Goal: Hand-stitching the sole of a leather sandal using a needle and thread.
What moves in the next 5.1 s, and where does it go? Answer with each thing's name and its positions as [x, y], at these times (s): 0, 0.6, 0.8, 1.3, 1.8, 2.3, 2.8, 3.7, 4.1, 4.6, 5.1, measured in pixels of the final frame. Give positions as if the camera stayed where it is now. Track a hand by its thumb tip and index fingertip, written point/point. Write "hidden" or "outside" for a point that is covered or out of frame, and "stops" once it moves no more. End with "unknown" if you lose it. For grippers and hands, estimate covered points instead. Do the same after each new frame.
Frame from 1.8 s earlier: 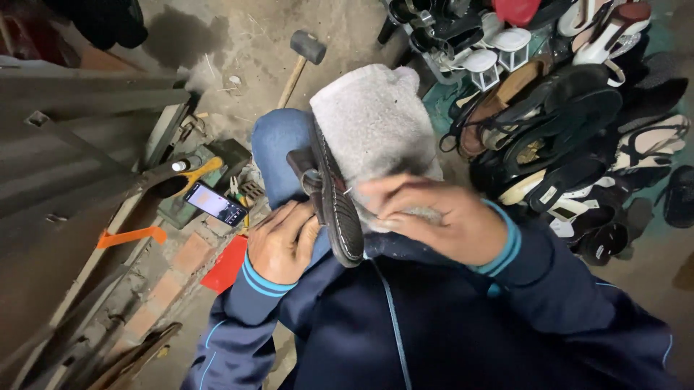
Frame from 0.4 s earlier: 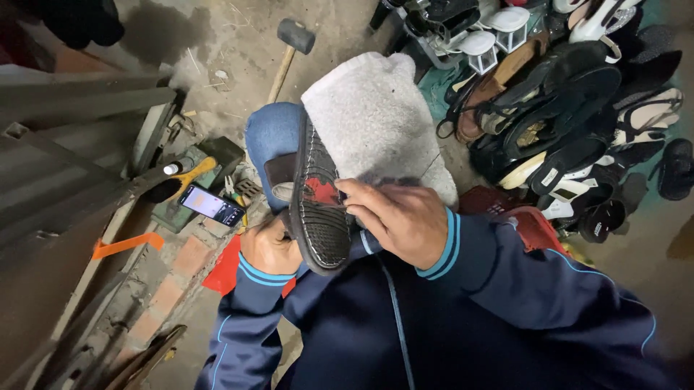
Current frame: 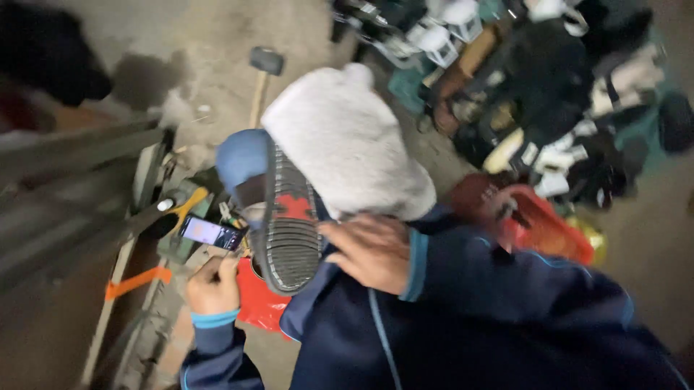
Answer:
dark brown leather sandal: [287, 217] [264, 245] [263, 238] [305, 185] [305, 185] [316, 160] [315, 150] [316, 153] [324, 147] [317, 150] [310, 153]
stitching awl needle: hidden hidden hidden hidden hidden [264, 237] hidden hidden [142, 297] [303, 206] hidden
thin dark thread: hidden hidden hidden hidden [253, 229] [233, 234] [214, 239] hidden hidden [228, 211] [231, 223]
left hand: [230, 260]/[232, 266] [202, 262]/[212, 277] [200, 262]/[208, 285] [253, 237]/[259, 249] [233, 219]/[273, 238] [245, 208]/[283, 224] [275, 195]/[279, 184] [268, 273]/[268, 282] [154, 293]/[150, 305] [307, 214]/[309, 204] [311, 214]/[303, 182]
right hand: [334, 255]/[323, 223] [305, 277]/[286, 248] [303, 276]/[284, 247] [366, 212]/[347, 187] [341, 236]/[333, 255] [320, 188]/[326, 183] [325, 170]/[356, 190] [332, 162]/[367, 188] [356, 163]/[365, 174] [338, 168]/[368, 188] [457, 60]/[469, 99]

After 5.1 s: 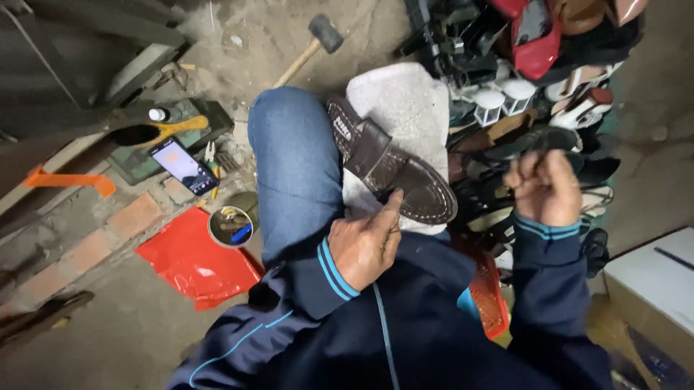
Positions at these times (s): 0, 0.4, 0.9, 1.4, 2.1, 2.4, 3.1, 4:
dark brown leather sandal: [388, 163] [391, 165] [411, 165] [439, 179] [430, 215] [382, 172] [378, 168] [385, 168]
thin dark thread: [303, 197] [301, 208] [343, 242] [369, 276] [413, 336] hidden hidden [308, 201]
left hand: [393, 222]/[400, 189] [398, 228]/[408, 195] [414, 245]/[436, 212] [437, 268]/[468, 240] [411, 287]/[429, 258] [386, 251]/[392, 210] [331, 206]/[347, 201] [384, 208]/[396, 187]
right hand: [562, 151]/[549, 184] [439, 230]/[439, 180] [465, 248]/[460, 225] [475, 278]/[483, 262] [442, 297]/[457, 310] [426, 240]/[428, 254] [432, 222]/[433, 206] [439, 193]/[441, 168]

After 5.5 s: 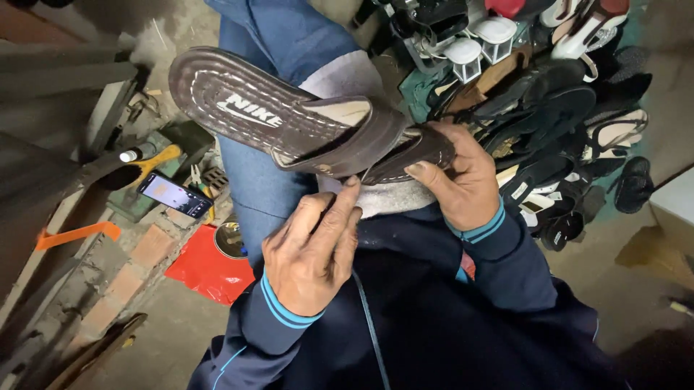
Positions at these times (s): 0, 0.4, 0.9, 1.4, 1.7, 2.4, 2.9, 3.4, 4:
dark brown leather sandal: [314, 125] [310, 126] [347, 159] [343, 179] [337, 183] [344, 190] [329, 210] [312, 209] [316, 206]
stitching awl needle: [358, 180] [360, 183] [352, 188] hidden hidden hidden hidden [325, 211] hidden
left hand: [355, 208]/[362, 181] [352, 216]/[354, 186] [343, 221]/[353, 195] [318, 220]/[337, 199] [324, 221]/[343, 203] [344, 228]/[352, 210] [322, 237]/[321, 214] [296, 228]/[318, 222] [308, 232]/[318, 213]
right hand: [416, 165]/[422, 138] [410, 175]/[419, 135] [399, 196]/[405, 159] [374, 205]/[375, 185] [366, 214]/[378, 211] [389, 227]/[385, 190] [368, 279]/[365, 208] [352, 222]/[344, 218] [354, 224]/[334, 195]

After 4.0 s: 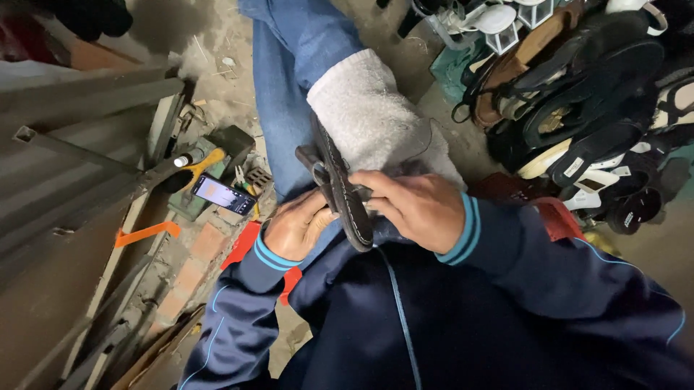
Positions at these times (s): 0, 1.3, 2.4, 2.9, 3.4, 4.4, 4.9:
dark brown leather sandal: [338, 184] [385, 132] [371, 142] [371, 140] [367, 142] [370, 133] [371, 137]
stitching awl needle: hidden [345, 180] [334, 180] [331, 189] [355, 176] [361, 175] [341, 164]
left hand: [333, 211]/[343, 193] [347, 179]/[351, 200] [340, 185]/[348, 201] [349, 173]/[352, 171] [357, 172]/[358, 171] [356, 168]/[364, 164] [350, 158]/[341, 184]
right hand: [373, 201]/[353, 171] [443, 131]/[449, 142] [407, 139]/[410, 156] [406, 123]/[428, 167] [400, 143]/[397, 146] [417, 128]/[418, 144] [422, 133]/[426, 154]

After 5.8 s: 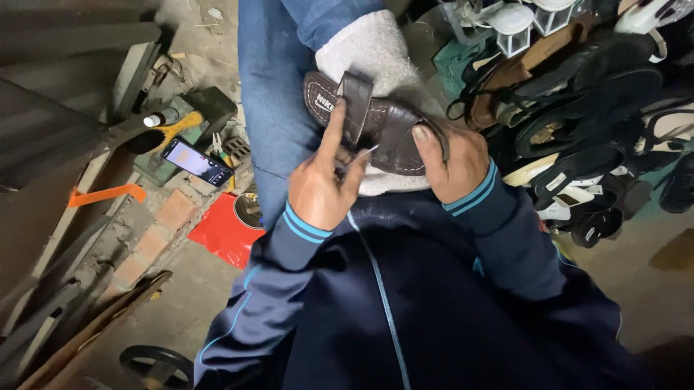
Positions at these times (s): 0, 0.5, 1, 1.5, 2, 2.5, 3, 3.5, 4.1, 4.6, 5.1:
dark brown leather sandal: [372, 125] [367, 127] [368, 125] [368, 127] [354, 128] [311, 155] [311, 155] [311, 155] [359, 126] [368, 126] [357, 125]
stitching awl needle: [356, 158] [332, 138] [329, 157] [371, 156] [256, 229] [180, 266] [95, 308] [125, 288] [344, 168] [337, 171] [336, 172]
thin dark thread: [271, 174] [270, 175] [269, 175] [276, 179] [279, 184] [283, 189] [287, 195] [291, 193] [273, 173] stops
left hand: [363, 159]/[338, 102] [362, 149]/[361, 149] [342, 151]/[348, 144] [358, 157]/[360, 152] [287, 222]/[280, 233] [170, 256]/[174, 254] [113, 297]/[136, 301] [141, 282]/[150, 294] [340, 176]/[347, 169] [354, 176]/[344, 176] [327, 205]/[335, 177]
right hand: [421, 130]/[418, 140] [414, 135]/[410, 134] [415, 132]/[414, 142] [415, 133]/[412, 136] [396, 144]/[400, 136] [553, 130]/[528, 157] [350, 174]/[334, 137] [356, 204]/[334, 202] [394, 155]/[415, 148] [420, 147]/[442, 176] [395, 154]/[411, 199]

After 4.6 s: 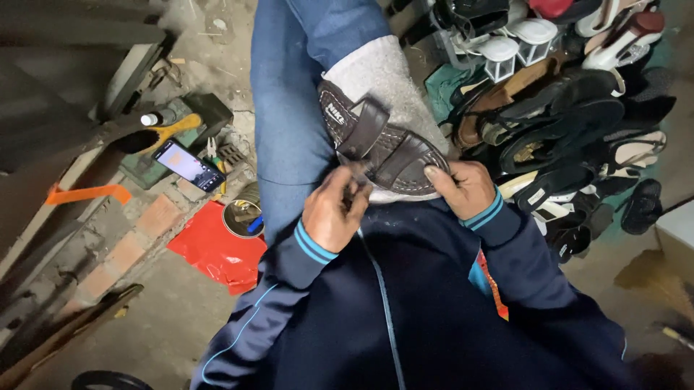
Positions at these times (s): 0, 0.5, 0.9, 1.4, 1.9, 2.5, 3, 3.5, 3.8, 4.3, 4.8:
dark brown leather sandal: [382, 143] [379, 140] [369, 145] [382, 139] [380, 142] [380, 141] [382, 134] [381, 143] [378, 141] [361, 166] [345, 174]
stitching awl needle: [351, 184] [364, 184] [351, 170] [371, 158] [379, 158] [381, 156] [382, 157] [393, 155] [395, 155] [394, 162] [359, 181]
left hand: [368, 190]/[358, 190] [352, 216]/[362, 189] [340, 195]/[351, 173] [361, 178]/[369, 164] [367, 179]/[376, 163] [368, 177]/[380, 162] [369, 179]/[376, 166] [381, 174]/[393, 161] [385, 173]/[391, 175] [375, 187]/[374, 191] [331, 209]/[340, 191]
right hand: [432, 167]/[449, 196] [416, 171]/[426, 216] [409, 177]/[425, 221] [435, 164]/[442, 209] [435, 166]/[439, 211] [436, 162]/[443, 205] [396, 171]/[414, 180] [401, 169]/[408, 167] [401, 175]/[404, 160] [377, 233]/[391, 186] [406, 186]/[404, 147]

